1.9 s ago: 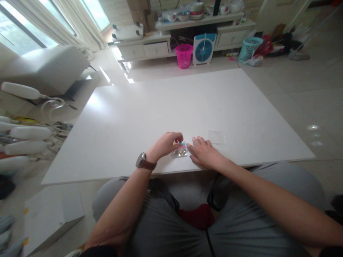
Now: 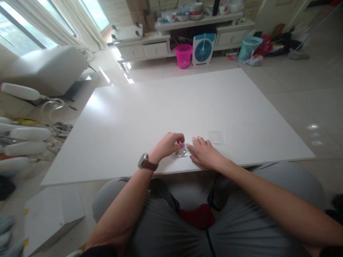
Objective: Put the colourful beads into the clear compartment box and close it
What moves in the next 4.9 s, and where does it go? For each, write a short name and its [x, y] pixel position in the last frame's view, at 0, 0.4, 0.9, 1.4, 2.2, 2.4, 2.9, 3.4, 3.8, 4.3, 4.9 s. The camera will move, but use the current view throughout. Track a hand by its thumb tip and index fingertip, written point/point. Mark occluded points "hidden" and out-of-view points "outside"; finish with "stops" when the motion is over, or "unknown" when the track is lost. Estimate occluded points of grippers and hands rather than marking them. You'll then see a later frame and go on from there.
clear compartment box of beads: [181, 151] [181, 151] [181, 151] [181, 151] [181, 151] [181, 151] [181, 151] [182, 146] [187, 142] [182, 139] [187, 142]
clear plastic lid: [217, 137] [217, 137] [217, 137] [217, 137] [217, 137] [217, 137] [217, 137] [210, 137] [206, 137] [194, 134] [189, 139]
left hand: [182, 145]/[183, 146] [182, 146]/[184, 146] [176, 142]/[180, 142] [157, 155]/[157, 151] [177, 144]/[179, 145] [175, 143]/[177, 144] [177, 147]/[177, 142] [177, 154]/[181, 141] [185, 149]/[187, 133] [192, 144]/[190, 129] [186, 147]/[189, 133]
right hand: [192, 155]/[188, 145] [192, 156]/[188, 146] [192, 156]/[188, 145] [192, 155]/[188, 145] [192, 156]/[188, 145] [192, 155]/[188, 145] [192, 155]/[188, 145] [202, 147]/[197, 131] [206, 142]/[202, 132] [196, 141]/[196, 128] [192, 147]/[189, 135]

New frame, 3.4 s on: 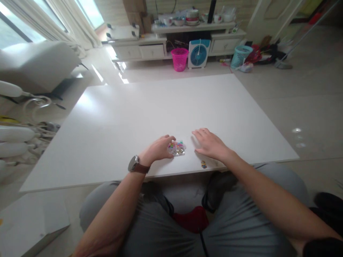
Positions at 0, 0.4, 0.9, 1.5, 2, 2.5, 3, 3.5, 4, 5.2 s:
clear compartment box of beads: [177, 148] [182, 144] [178, 141] [183, 144] stops
clear plastic lid: [205, 139] [201, 139] [189, 136] [184, 141] stops
left hand: [172, 156]/[176, 143] [180, 151]/[183, 135] [187, 146]/[186, 131] [182, 149]/[184, 135] [179, 150]/[183, 136] stops
right hand: [197, 149]/[192, 134] [201, 144]/[197, 134] [191, 143]/[191, 130] [187, 149]/[184, 137] [188, 150]/[185, 138] stops

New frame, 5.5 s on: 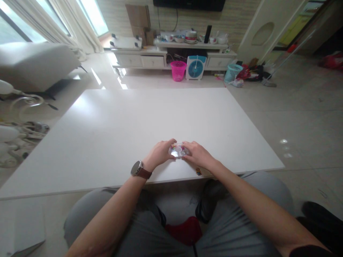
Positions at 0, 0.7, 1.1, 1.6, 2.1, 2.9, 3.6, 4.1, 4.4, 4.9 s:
clear compartment box of beads: [179, 151] [179, 151] [179, 151] [176, 148] [181, 141] [182, 142] [184, 141] [182, 137] stops
clear plastic lid: [179, 150] [179, 150] [179, 150] [176, 146] [181, 139] [182, 139] [184, 140] [182, 136] stops
left hand: [176, 159]/[177, 145] [176, 159]/[177, 143] [176, 160]/[176, 144] [174, 142]/[173, 143] [177, 141]/[176, 139] [179, 144]/[180, 139] [180, 144]/[180, 136] [179, 142]/[177, 137] [179, 142]/[176, 137] [178, 141]/[176, 131]
right hand: [182, 157]/[180, 149] [183, 157]/[179, 148] [183, 157]/[179, 148] [182, 154]/[178, 143] [185, 144]/[185, 136] [186, 145]/[185, 140] [187, 144]/[186, 139] [187, 143]/[189, 136] [187, 143]/[189, 138] [185, 146]/[190, 133]

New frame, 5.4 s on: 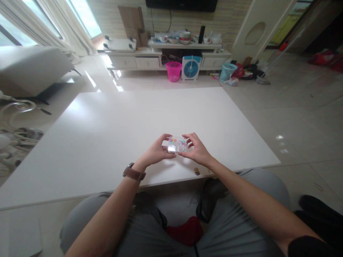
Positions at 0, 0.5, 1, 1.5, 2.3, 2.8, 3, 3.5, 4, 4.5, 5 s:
clear compartment box of beads: [177, 145] [176, 151] stops
clear plastic lid: [177, 144] [176, 150] stops
left hand: [176, 155]/[173, 138] [172, 158]/[173, 148] [172, 157]/[172, 149] stops
right hand: [179, 154]/[181, 137] [178, 160]/[177, 146] [177, 159]/[176, 146] [178, 160]/[176, 149] stops

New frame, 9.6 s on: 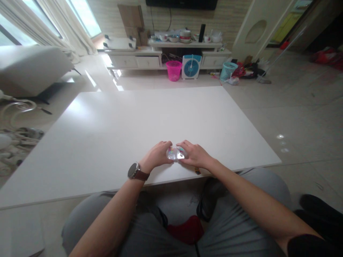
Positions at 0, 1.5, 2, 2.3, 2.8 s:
clear plastic lid: [176, 153] [169, 137] [178, 145] [199, 135] [200, 139]
left hand: [172, 160]/[173, 149] [166, 139]/[167, 135] [175, 145]/[176, 140] [175, 150]/[174, 141] [171, 159]/[174, 147]
right hand: [179, 160]/[176, 147] [182, 149]/[180, 139] [180, 155]/[177, 142] [197, 139]/[198, 129] [204, 143]/[202, 134]

